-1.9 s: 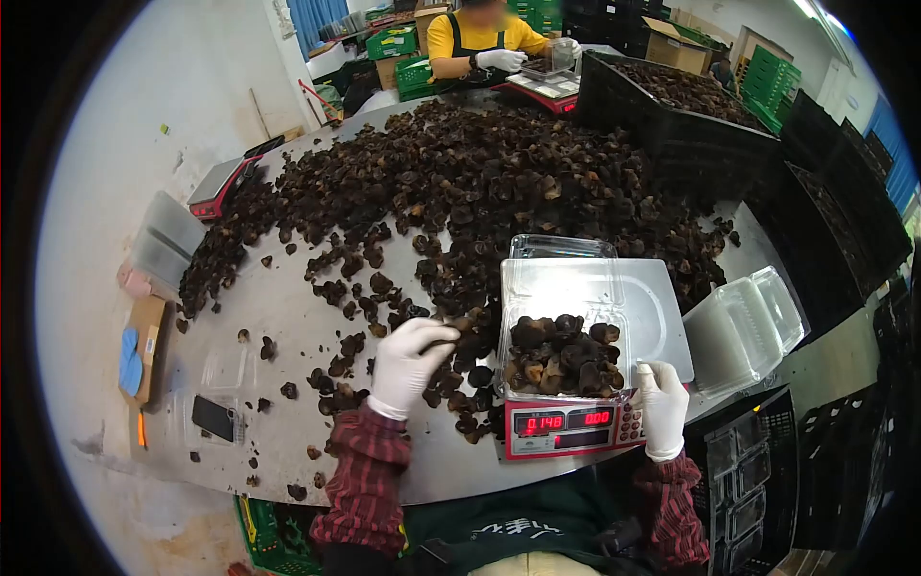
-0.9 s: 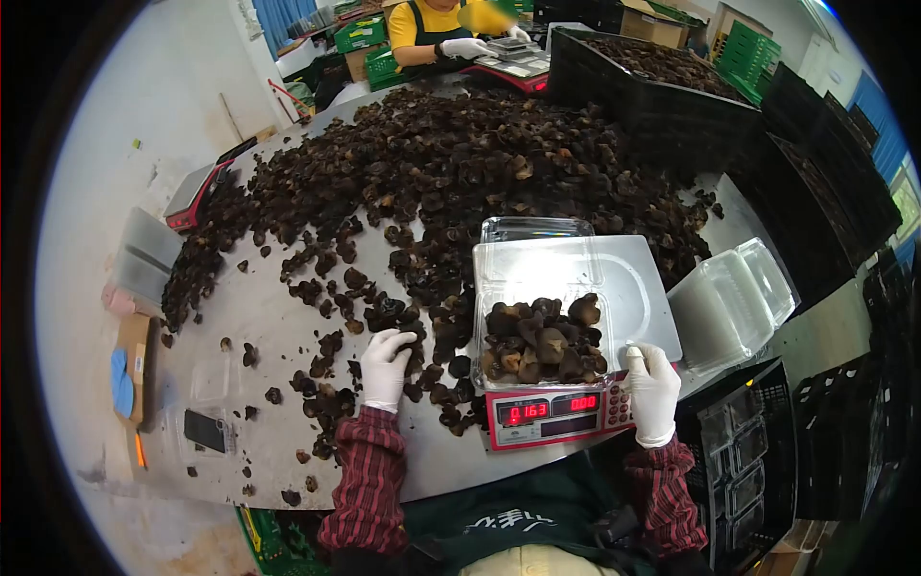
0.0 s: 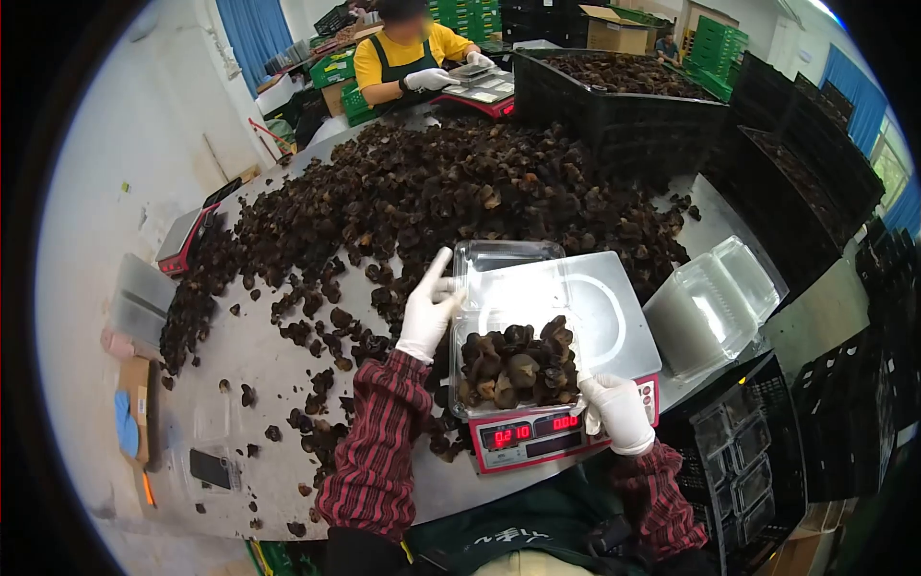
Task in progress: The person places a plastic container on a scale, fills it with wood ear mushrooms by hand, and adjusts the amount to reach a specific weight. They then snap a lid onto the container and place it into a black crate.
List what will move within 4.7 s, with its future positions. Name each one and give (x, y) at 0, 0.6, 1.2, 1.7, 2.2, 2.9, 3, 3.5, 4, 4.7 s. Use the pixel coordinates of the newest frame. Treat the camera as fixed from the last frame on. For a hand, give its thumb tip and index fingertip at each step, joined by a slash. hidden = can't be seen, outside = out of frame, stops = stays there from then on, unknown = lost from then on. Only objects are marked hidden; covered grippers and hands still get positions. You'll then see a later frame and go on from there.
clear plastic clamshell container: (514, 338) (510, 363) (761, 465) (721, 469) hidden hidden hidden hidden hidden hidden
left hand: (460, 288)/(445, 252) (461, 410)/(441, 365) (520, 456)/(524, 441) (501, 464)/(509, 448) (432, 451)/(433, 434) (319, 456)/(309, 447) (346, 445)/(334, 434) (287, 454)/(280, 449) (296, 494)/(284, 485) (382, 372)/(370, 345)
right hand: (586, 375)/(580, 403) (580, 391)/(570, 407) (785, 476)/(776, 486) (730, 480)/(728, 492) (741, 318)/(743, 313) (699, 309)/(709, 314) (699, 307)/(709, 313) (697, 310)/(709, 315) stops

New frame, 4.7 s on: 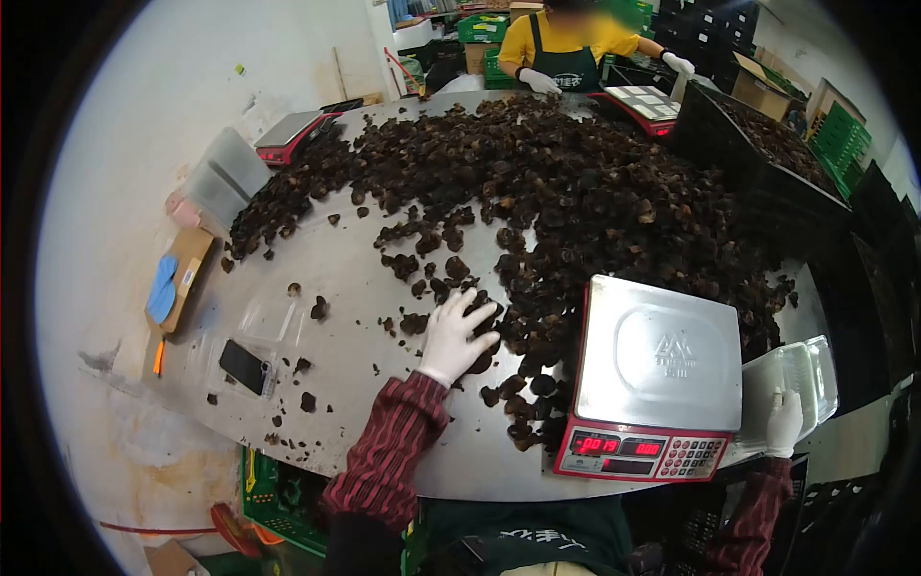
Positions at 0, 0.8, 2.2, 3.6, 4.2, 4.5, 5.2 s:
clear plastic clamshell container: hidden (789, 377) (786, 384) (678, 344) stops
left hand: (493, 340)/(492, 308) (585, 271)/(588, 256) (513, 286)/(521, 260) (490, 396)/(485, 363) (487, 345)/(483, 341) (394, 381)/(396, 373) (497, 428)/(501, 392)
right hand: (777, 391)/(782, 401) (771, 397)/(780, 401) (772, 393)/(779, 400) (645, 439)/(651, 425) (475, 476)/(485, 472) (476, 474)/(487, 475) (482, 468)/(488, 467)

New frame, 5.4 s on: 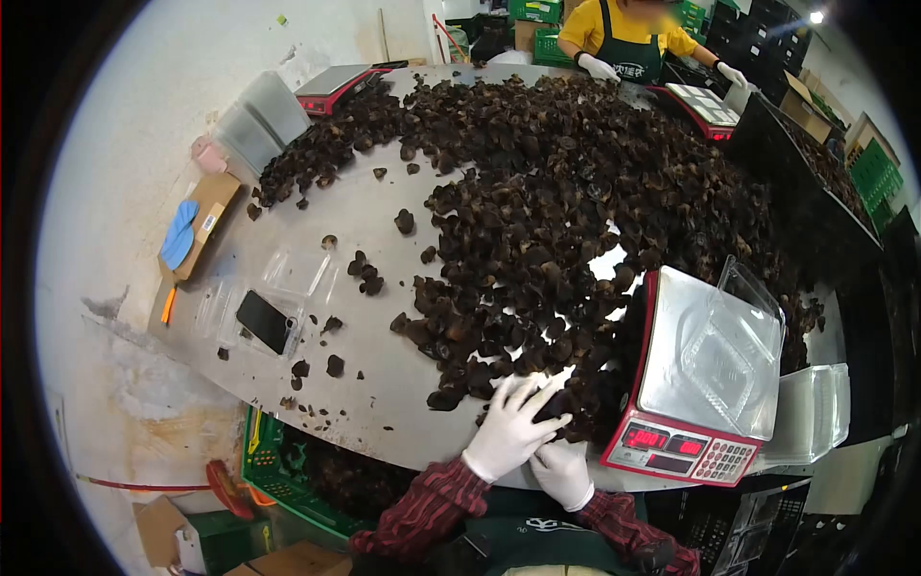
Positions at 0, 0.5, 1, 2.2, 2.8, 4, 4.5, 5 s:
clear plastic clamshell container: (731, 350) (731, 350) (731, 350) (731, 350) (731, 350) (737, 324) (731, 346) (734, 348)
handful of wood ear mushrooms: hidden hidden hidden hidden hidden (755, 363) (732, 369) (732, 369)
left hand: (550, 434)/(565, 414) (522, 396)/(520, 367) (502, 349)/(502, 323) (375, 419)/(363, 382) (480, 436)/(469, 399) (759, 375)/(758, 351) (547, 338)/(546, 328) (543, 454)/(560, 414)
right hand: (527, 452)/(536, 456) (527, 452)/(538, 459) (527, 452)/(539, 460) (529, 449)/(536, 453) (532, 457)/(549, 444) (744, 380)/(759, 378) (769, 382)/(773, 382) (557, 473)/(567, 475)

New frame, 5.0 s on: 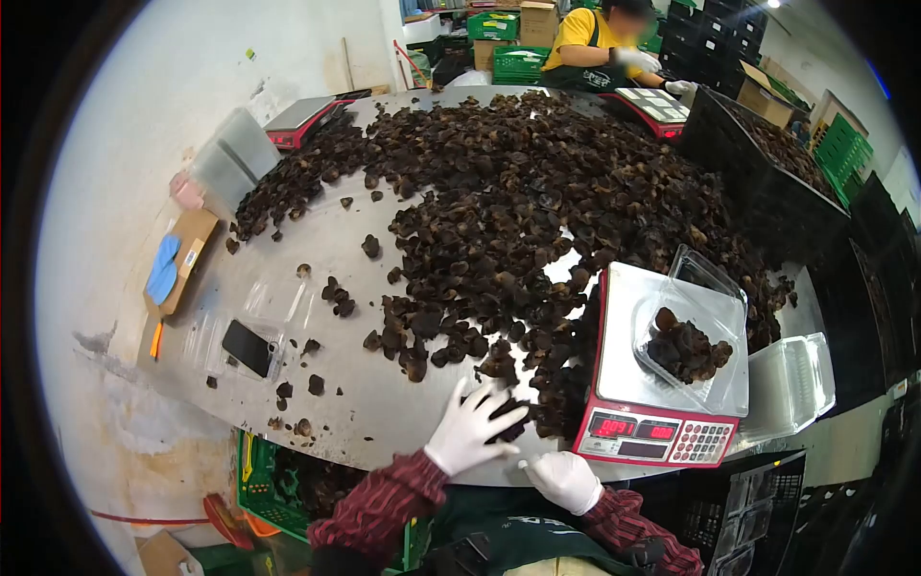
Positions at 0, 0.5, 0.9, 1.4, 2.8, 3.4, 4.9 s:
clear plastic clamshell container: (691, 328) (691, 328) (689, 330) (650, 313) (681, 333) (681, 333) (674, 352)
left hand: (514, 450)/(524, 410) (513, 420)/(521, 404) (537, 339)/(542, 331) (684, 392)/(700, 359) (665, 341)/(682, 312) (642, 363)/(646, 313) (600, 365)/(596, 319)
right hand: (529, 466)/(539, 467) (736, 399)/(743, 393) (717, 379)/(714, 370) (703, 374)/(697, 368) (552, 512)/(565, 506) (575, 505)/(573, 498) (690, 398)/(681, 413)

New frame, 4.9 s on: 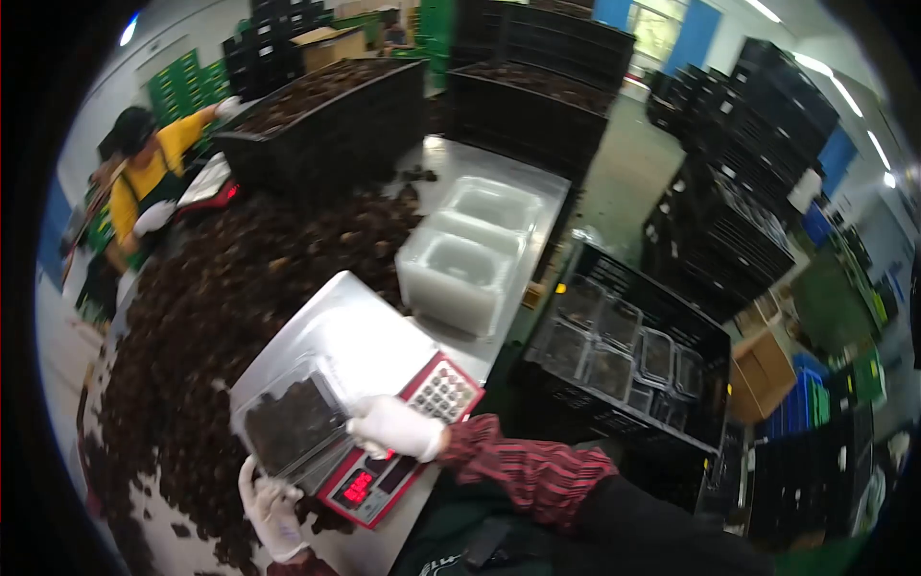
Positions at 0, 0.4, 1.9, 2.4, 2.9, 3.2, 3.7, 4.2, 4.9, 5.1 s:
clear plastic clamshell container: (294, 420) (291, 424) (591, 351) hidden hidden hidden hidden hidden hidden hidden
clear plastic clamshell container: hidden hidden hidden hidden hidden hidden hidden (448, 263) (453, 259) (460, 242)
wood ear mushroom piece: hidden hidden hidden hidden hidden hidden hidden hidden (230, 524) outside
left hand: (274, 488)/(248, 455) (268, 484)/(255, 463) (390, 526)/(394, 512) (276, 531)/(268, 524) (283, 517)/(278, 510) (219, 477)/(198, 464) (244, 532)/(231, 519) (259, 557)/(253, 548) (226, 531)/(219, 518) outside
right hand: (349, 426)/(360, 441) (353, 437)/(361, 438) (603, 310)/(609, 324) (456, 282)/(476, 279) (457, 277)/(477, 280) (459, 272)/(479, 277) (465, 271)/(480, 274) (466, 277)/(478, 277) (468, 265)/(489, 273) (468, 259)/(482, 266)

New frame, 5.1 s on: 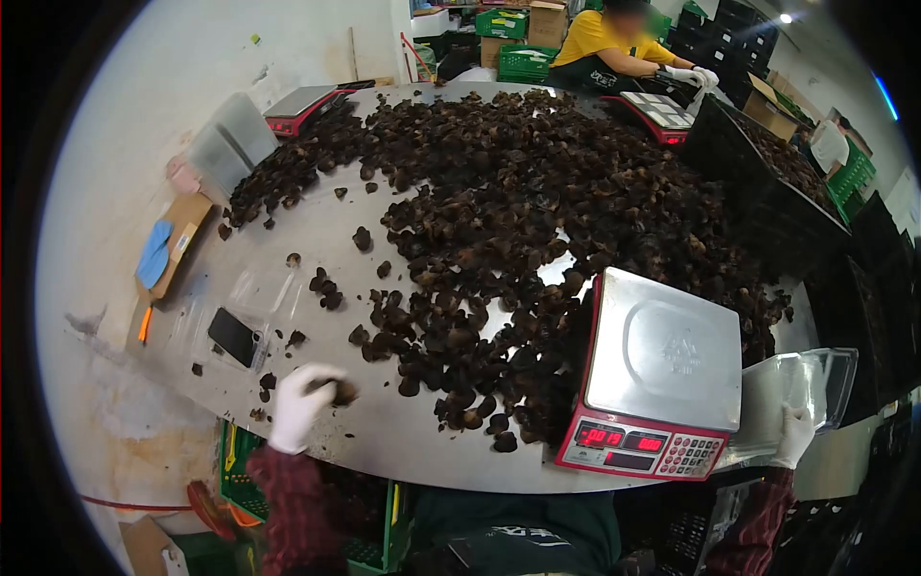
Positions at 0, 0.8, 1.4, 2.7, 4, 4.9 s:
clear plastic clamshell container: (794, 392) (676, 356) (654, 349) (637, 345) (635, 336) (656, 338)
left hand: (331, 390)/(341, 378) (478, 365)/(482, 353) (606, 326)/(607, 317) (461, 335)/(458, 325) (522, 319)/(523, 299) (596, 310)/(603, 290)
right hand: (788, 406)/(788, 420) (565, 462)/(583, 434) (693, 394)/(688, 388) (681, 394)/(676, 389) (688, 387)/(689, 380) (714, 381)/(718, 371)

